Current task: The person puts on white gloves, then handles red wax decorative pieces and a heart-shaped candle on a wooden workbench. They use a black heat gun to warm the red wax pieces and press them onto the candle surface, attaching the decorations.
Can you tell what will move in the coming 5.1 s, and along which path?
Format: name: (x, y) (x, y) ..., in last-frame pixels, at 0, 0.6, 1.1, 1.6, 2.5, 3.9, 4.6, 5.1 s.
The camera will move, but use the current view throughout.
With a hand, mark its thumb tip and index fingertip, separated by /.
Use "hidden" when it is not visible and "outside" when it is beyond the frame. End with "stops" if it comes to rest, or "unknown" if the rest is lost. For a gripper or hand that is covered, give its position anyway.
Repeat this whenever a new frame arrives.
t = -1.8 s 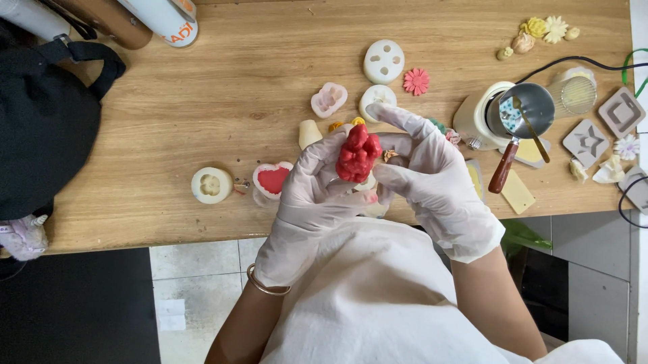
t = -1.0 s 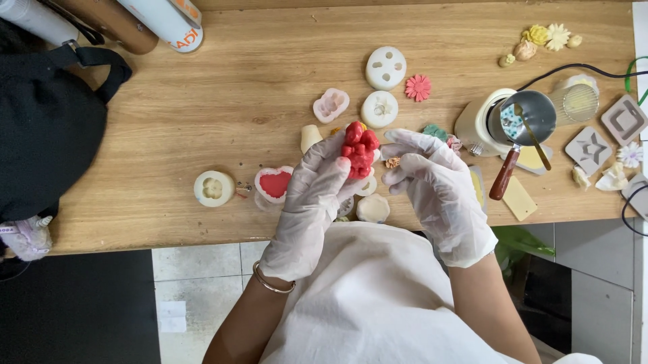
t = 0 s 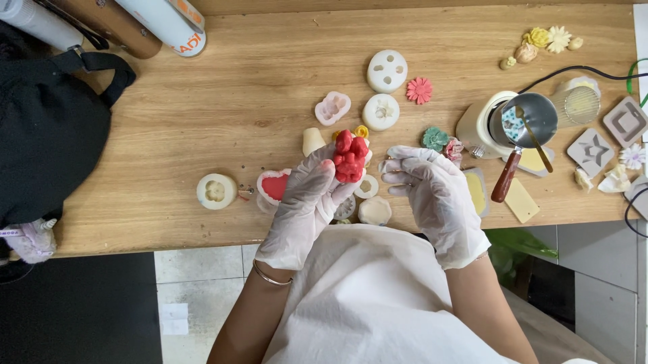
red wax bear figurine: (349, 157) (354, 162) (277, 135) (277, 133) (309, 124) hidden hidden (476, 174)
peach wax flower: (387, 162) (387, 163) (391, 164) (392, 162) (389, 163) (409, 157) stops
left hand: (326, 164)/(347, 139) (350, 176)/(355, 151) (259, 130)/(273, 123) (252, 117)/(277, 125) (298, 121)/(309, 120) unknown
right hand: (413, 165)/(398, 154) (412, 166)/(398, 155) (412, 168)/(399, 159) (410, 164)/(398, 156) (404, 164)/(391, 157) outside outside outside

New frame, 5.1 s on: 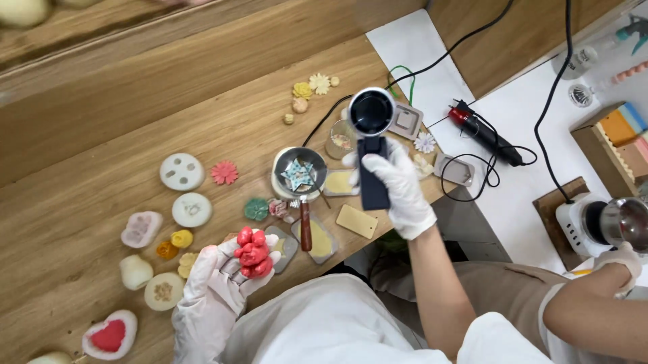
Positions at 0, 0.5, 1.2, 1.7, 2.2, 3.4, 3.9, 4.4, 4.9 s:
red wax bear figurine: (253, 253) (175, 298) (156, 293) (146, 297) (144, 299) (134, 299) (135, 299) (160, 291) (172, 293)
black handheld heat gun: (372, 133) (252, 239) (208, 249) (230, 248) (223, 253) (227, 271) (227, 277) (235, 267) (242, 258)
left hand: (204, 250)/(249, 238) (123, 309)/(179, 275) (110, 309)/(152, 275) (104, 308)/(143, 277) (149, 299)/(148, 282) (99, 313)/(128, 282) (89, 315)/(131, 281) (188, 329)/(128, 262) (198, 313)/(155, 263)
right hand: (366, 155)/(361, 145) (249, 270)/(248, 251) (221, 281)/(218, 258) (230, 284)/(232, 252) (224, 285)/(227, 254) (223, 297)/(224, 260) (223, 297)/(223, 263) (225, 290)/(229, 249) (233, 281)/(238, 252)

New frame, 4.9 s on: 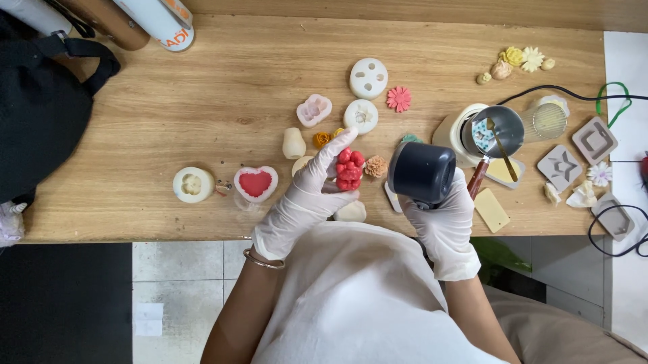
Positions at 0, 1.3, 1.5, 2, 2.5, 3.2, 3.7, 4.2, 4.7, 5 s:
red wax bear figurine: (349, 169) (343, 165) (342, 164) (342, 167) (341, 173) (342, 175) (341, 165) (341, 159) (337, 157) (347, 155)
black handheld heat gun: (422, 174) (400, 175) (403, 173) (399, 172) (385, 167) (386, 164) (393, 168) (412, 168) (394, 177) (395, 180)
left hand: (357, 199)/(354, 135) (354, 190)/(345, 127) (353, 189)/(344, 126) (351, 186)/(349, 130) (351, 186)/(350, 138) (352, 186)/(350, 139) (362, 193)/(342, 132) (358, 201)/(334, 126) (354, 188)/(322, 133) (301, 147)/(330, 132)
right hand: (399, 190)/(422, 167) (386, 194)/(405, 169) (387, 193)/(408, 166) (387, 193)/(403, 168) (389, 189)/(399, 160) (393, 188)/(399, 154) (387, 195)/(399, 166) (391, 196)/(407, 165) (381, 200)/(398, 169) (383, 199)/(402, 171)

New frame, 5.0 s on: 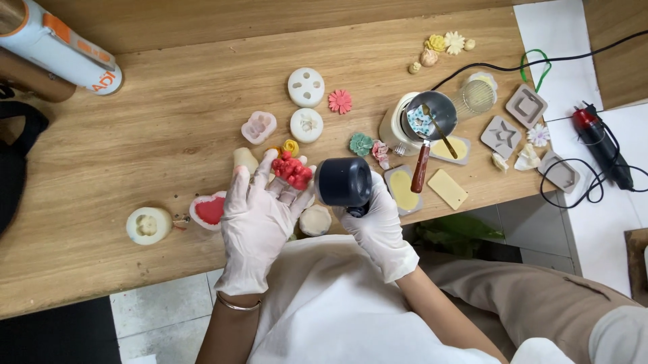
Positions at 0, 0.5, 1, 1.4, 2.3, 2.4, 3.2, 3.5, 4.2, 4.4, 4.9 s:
red wax bear figurine: (292, 170) (297, 173) (304, 179) (303, 187) (296, 218) (293, 220) (283, 226) (285, 234) (288, 241) (290, 242) (267, 228)
black handheld heat gun: (344, 184) (353, 187) (356, 182) (349, 188) (330, 194) (321, 197) (314, 196) (316, 193) (314, 203) (317, 196) (302, 192)
left hand: (240, 171)/(273, 150) (235, 176)/(279, 152) (269, 181)/(281, 155) (279, 190)/(292, 160) (277, 204)/(293, 184) (276, 212)/(288, 187) (264, 206)/(287, 198) (265, 217)/(289, 209) (250, 233)/(279, 211) (245, 236)/(281, 209) (229, 210)/(268, 196)
right hand: (337, 205)/(349, 174) (334, 197)/(354, 176) (342, 197)/(360, 172) (345, 205)/(355, 174) (344, 220)/(338, 181) (338, 220)/(330, 180) (328, 223)/(322, 190) (331, 221)/(320, 187) (335, 225)/(315, 195) (338, 220)/(319, 190) (318, 221)/(306, 193)

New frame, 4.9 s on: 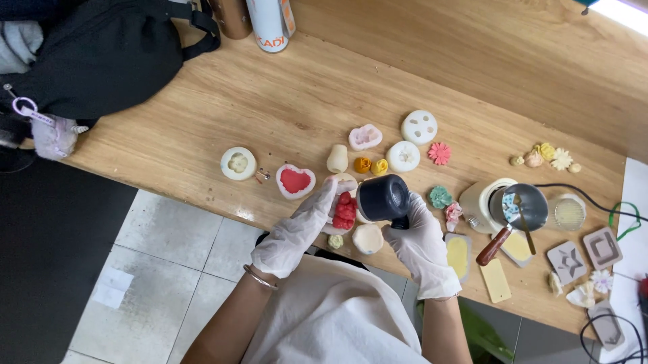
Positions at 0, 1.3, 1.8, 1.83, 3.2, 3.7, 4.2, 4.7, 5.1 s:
red wax bear figurine: (344, 210) (331, 190) (331, 165) (331, 164) (337, 172) (327, 160) stops
black handheld heat gun: (384, 199) (367, 201) (365, 179) (365, 179) (372, 179) (369, 176) (352, 158) (348, 154) (378, 147)
heart-shaped mold with red wax: (295, 181) (295, 181) (295, 181) (295, 181) (295, 181) (295, 181) (295, 181) (313, 176) (313, 166)
left hand: (330, 179)/(354, 187) (329, 154)/(339, 172) (331, 127)/(337, 150) (330, 127)/(337, 149) (339, 164)/(333, 152) (321, 144)/(326, 148) (304, 162)/(301, 150) (320, 189)/(301, 171) (309, 177)/(300, 168)
right hand: (384, 230)/(386, 202) (351, 221)/(372, 203) (353, 205)/(366, 189) (353, 205)/(366, 189) (352, 199)/(367, 186) (351, 196)/(367, 184) (354, 177)/(362, 160) (352, 174)/(358, 151) (365, 172)/(376, 155)

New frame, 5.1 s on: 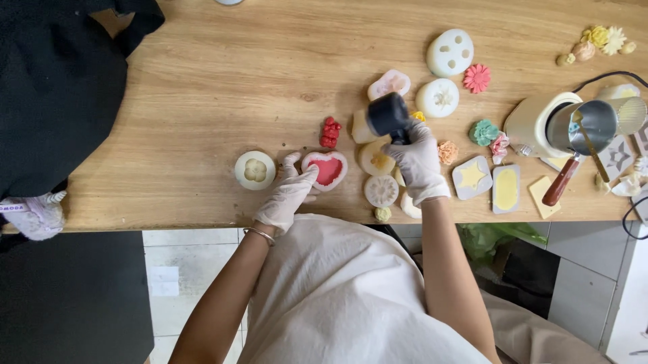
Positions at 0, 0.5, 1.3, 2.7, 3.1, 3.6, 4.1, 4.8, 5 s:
black handheld heat gun: (390, 116) (356, 135) (353, 133) (395, 150) (396, 167) (389, 181) (386, 193) (387, 171) (387, 171)
heart-shaped mold with red wax: (324, 170) (324, 175) (324, 174) (333, 183) (327, 168) (339, 176) (352, 184) (354, 182) (360, 180)
left hand: (316, 169)/(301, 155) (320, 170)/(315, 159) (324, 175)/(310, 154) (318, 185)/(315, 168) (311, 170)/(308, 154) (319, 173)/(317, 158) (334, 172)/(331, 160) (322, 153)/(327, 157) (327, 156)/(332, 162)
right hand: (381, 150)/(389, 126) (360, 155)/(368, 129) (359, 153)/(364, 128) (388, 174)/(398, 159) (391, 186)/(396, 171) (382, 199)/(391, 184) (396, 175)/(392, 169) (389, 166)/(380, 163) (392, 169)/(388, 164)

